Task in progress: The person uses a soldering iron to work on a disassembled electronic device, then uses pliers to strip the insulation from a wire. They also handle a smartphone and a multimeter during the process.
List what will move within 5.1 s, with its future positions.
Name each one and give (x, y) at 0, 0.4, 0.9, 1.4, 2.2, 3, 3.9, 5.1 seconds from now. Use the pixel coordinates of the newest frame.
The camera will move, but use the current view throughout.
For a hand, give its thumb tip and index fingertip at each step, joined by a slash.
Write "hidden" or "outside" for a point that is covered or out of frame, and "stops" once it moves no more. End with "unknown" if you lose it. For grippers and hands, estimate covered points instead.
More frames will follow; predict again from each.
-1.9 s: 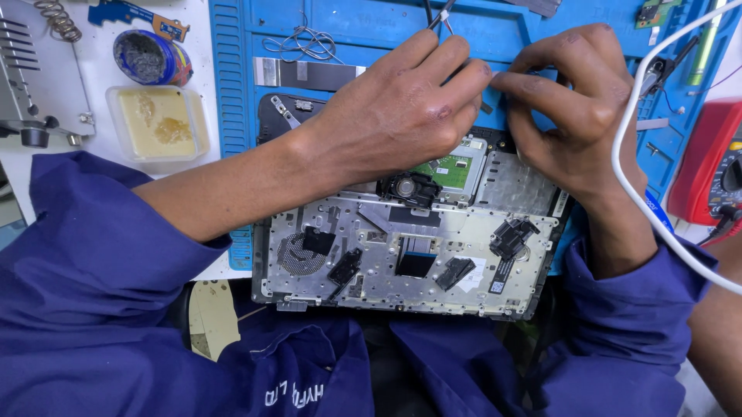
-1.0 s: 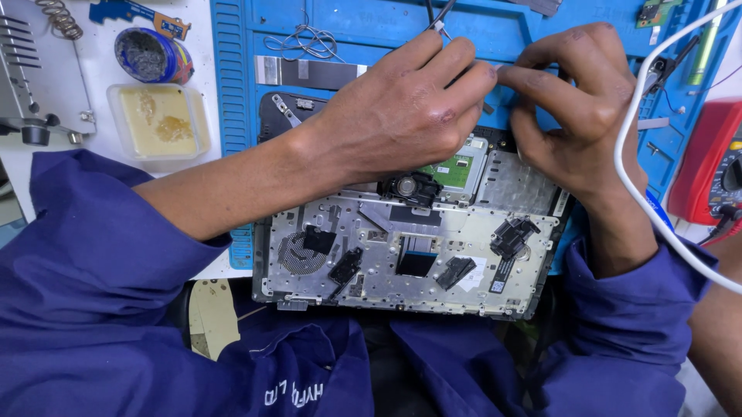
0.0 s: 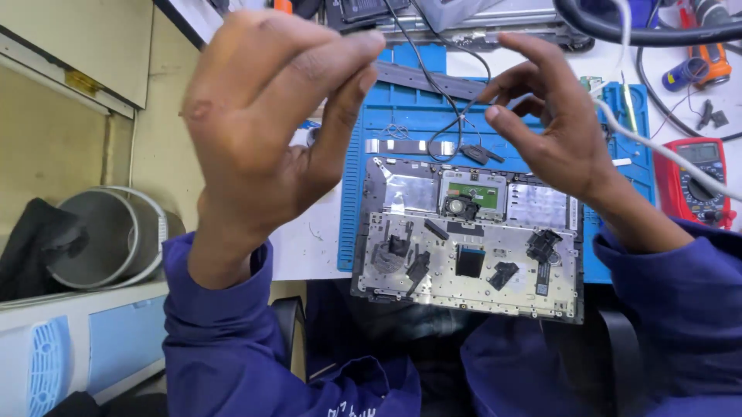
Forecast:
short white wire: (515, 142) (515, 142) (515, 142) (515, 142) hidden hidden (550, 114) (528, 138)
metal tweezers: (619, 162) (619, 162) (619, 162) (619, 162) (581, 201) hidden hidden (389, 166)
left hand: (374, 63)/(376, 39) (288, 73)/(295, 55) (336, 99)/(340, 87) (574, 175)/(567, 201) (544, 179)/(541, 186) (399, 187)/(421, 180) (456, 153)/(472, 152) (493, 147)/(496, 147)
right hand: (490, 111)/(500, 38) (416, 73)/(404, 43) (502, 69)/(491, 63) (540, 60)/(529, 59) (609, 24)/(603, 20) (508, 145)/(502, 138) (542, 112)/(539, 109) (506, 138)/(513, 135)

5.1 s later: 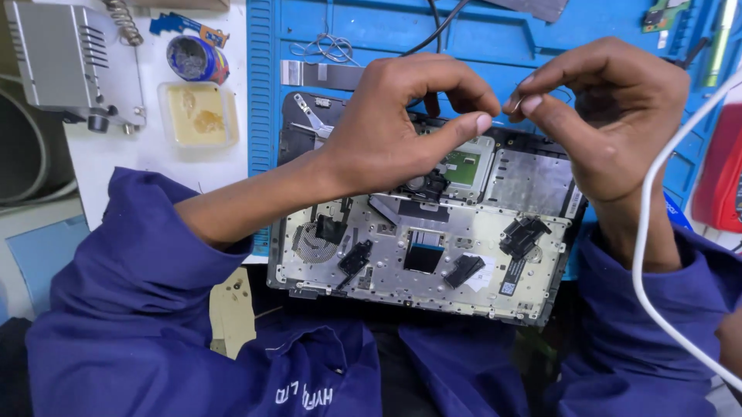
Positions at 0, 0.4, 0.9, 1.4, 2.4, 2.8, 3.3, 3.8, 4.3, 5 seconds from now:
short white wire: (556, 89) (552, 89) (538, 89) (525, 90) (522, 101) (534, 96) (534, 86) (537, 87) (537, 86) (547, 95)
left hand: (491, 116)/(495, 117) (472, 107)/(479, 70) (475, 109)/(487, 76) (473, 107)/(474, 94) unknown
right hand: (519, 86)/(531, 83) (506, 90)/(517, 87) (492, 98)/(511, 81) (488, 101)/(500, 93) (479, 118)/(494, 88) (483, 108)/(499, 89) (495, 89)/(504, 91) (500, 83)/(514, 93) (498, 83)/(510, 86) (504, 85)/(514, 98)

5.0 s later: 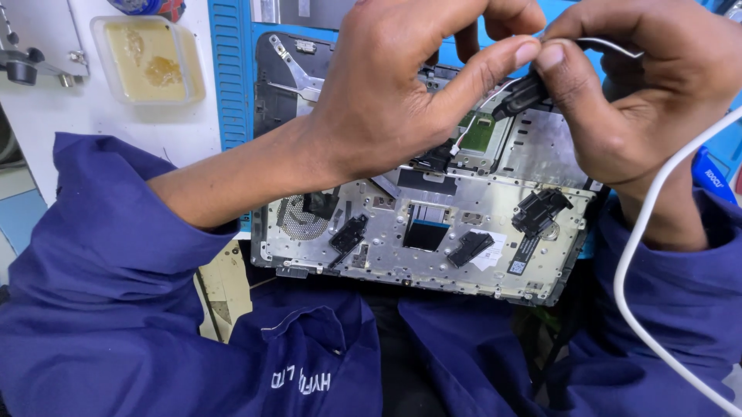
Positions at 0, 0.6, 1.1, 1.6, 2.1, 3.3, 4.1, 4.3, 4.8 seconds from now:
short white wire: (601, 42) (614, 39) (657, 34) (651, 42) (611, 83) (641, 53) (638, 42) (675, 27) (677, 31)
black laptop speaker with thin wires: (522, 96) (529, 102) (571, 123) (574, 125) (545, 102) (557, 129) (553, 107) (580, 109) (581, 113)
left hand: (532, 43)/(528, 35) (536, 50)/(530, 53) (642, 18)/(613, 27) (622, 41)/(565, 55) (563, 47)/(542, 42) (622, 30)/(551, 64) (587, 11)/(590, 2) outside/(570, 30) (636, 6)/(566, 38)
right hand: (543, 28)/(554, 46) (548, 33)/(562, 54) (563, 46)/(574, 53) (562, 60)/(569, 62) (552, 52)/(557, 64) (551, 57)/(569, 57) (570, 43)/(576, 53) (580, 36)/(587, 51) (583, 38)/(589, 51)

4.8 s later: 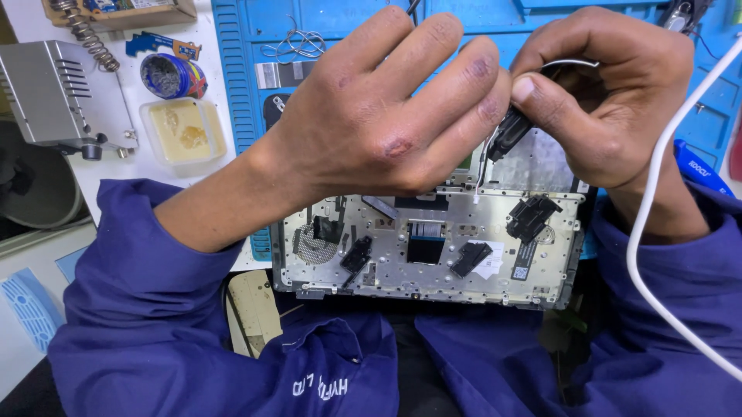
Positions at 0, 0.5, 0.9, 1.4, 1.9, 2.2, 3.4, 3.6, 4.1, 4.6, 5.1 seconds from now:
short white wire: (568, 61) (565, 65) (562, 65) (559, 67) (553, 60) (550, 71) (558, 58) (552, 80) (564, 46) (554, 66) (567, 44)
black laptop speaker with thin wires: (510, 133) (508, 136) (507, 136) (504, 137) (517, 139) (508, 145) (521, 141) (504, 140) (519, 124) (510, 136) (502, 111)
left hand: (498, 60)/(466, 84) (497, 64)/(471, 84) (511, 75)/(470, 87) (474, 76)/(467, 74) (510, 115)/(488, 85) (511, 95)/(487, 90) (514, 107)/(507, 88) (496, 90)/(483, 92) (506, 64)/(487, 62) (500, 78)/(488, 84) (484, 66)/(485, 66)
right hand: (512, 69)/(522, 78) (507, 77)/(520, 79) (504, 76)/(515, 79) (499, 80)/(511, 85) (503, 84)/(507, 83) (496, 89)/(507, 89) (509, 82)/(510, 85) (497, 92)/(508, 92) (512, 72)/(522, 73) (505, 86)/(513, 85) (513, 55)/(522, 58)

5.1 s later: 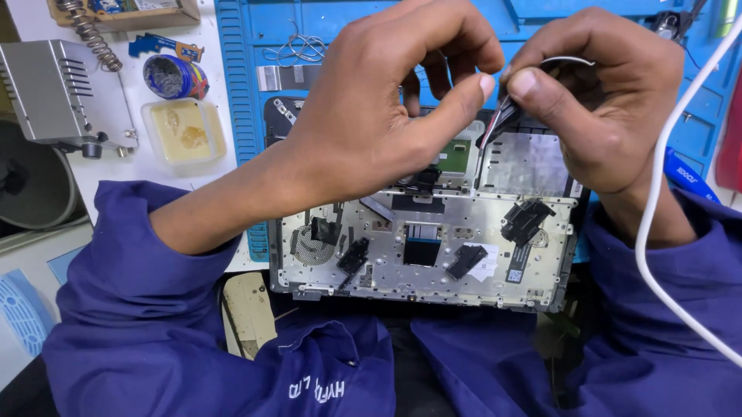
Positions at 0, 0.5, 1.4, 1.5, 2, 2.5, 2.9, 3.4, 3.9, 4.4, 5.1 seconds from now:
short white wire: (563, 58) (566, 58) (561, 62) (563, 63) (539, 69) (566, 43) (584, 24) (572, 32) (565, 36) (579, 20) (548, 19)
black laptop speaker with thin wires: (501, 120) (494, 91) (471, 100) (471, 102) (429, 92) (436, 91) (462, 103) (495, 120) (496, 125) (505, 111) hidden
left hand: (486, 78)/(487, 78) (474, 97)/(497, 66) (483, 71)/(483, 78) (481, 73)/(484, 79) (481, 69)/(481, 77) (487, 72)/(482, 71) (511, 124)/(481, 99) (506, 74)/(504, 69) (494, 83)/(484, 77) (490, 55)/(473, 67) (509, 87)/(485, 88)
right hand: (512, 67)/(520, 71) (513, 63)/(518, 65) (500, 68)/(516, 59) (498, 68)/(518, 60) (496, 76)/(529, 45) (499, 68)/(511, 56) (508, 70)/(525, 67) (510, 91)/(520, 85) (494, 102)/(514, 95) (511, 82)/(518, 86) (511, 86)/(520, 87)

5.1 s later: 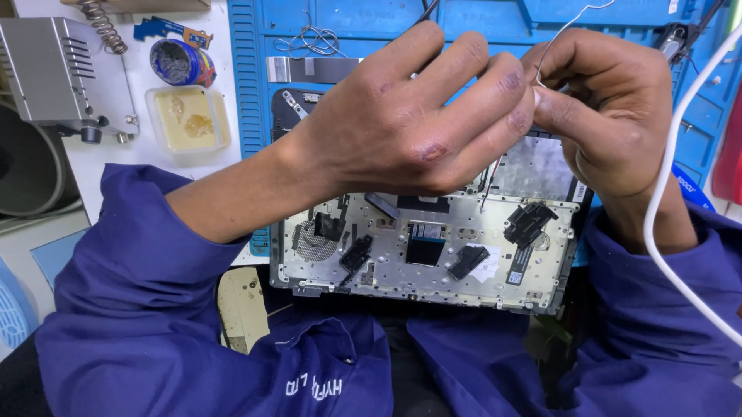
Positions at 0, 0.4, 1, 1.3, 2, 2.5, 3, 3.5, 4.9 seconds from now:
short white wire: (566, 28) (573, 38) (571, 34) (598, 70) (588, 26) (578, 23) (569, 28) (578, 81) (631, 48)
black laptop speaker with thin wires: hidden hidden (503, 159) (515, 125) (513, 143) (511, 150) hidden hidden (517, 94)
left hand: (529, 92)/(502, 93) (524, 86)/(484, 100) (531, 96)/(507, 97) (507, 99)/(501, 93) (539, 80)/(532, 65) (528, 88)/(522, 84) (531, 93)/(504, 100) (494, 116)/(482, 110) (510, 62)/(509, 69)
right hand: (522, 92)/(530, 94) (515, 96)/(530, 89) (516, 97)/(532, 94) (520, 100)/(530, 89) (537, 81)/(548, 77) (531, 89)/(543, 89) (517, 94)/(532, 95) (509, 102)/(520, 100) (543, 86)/(549, 76)

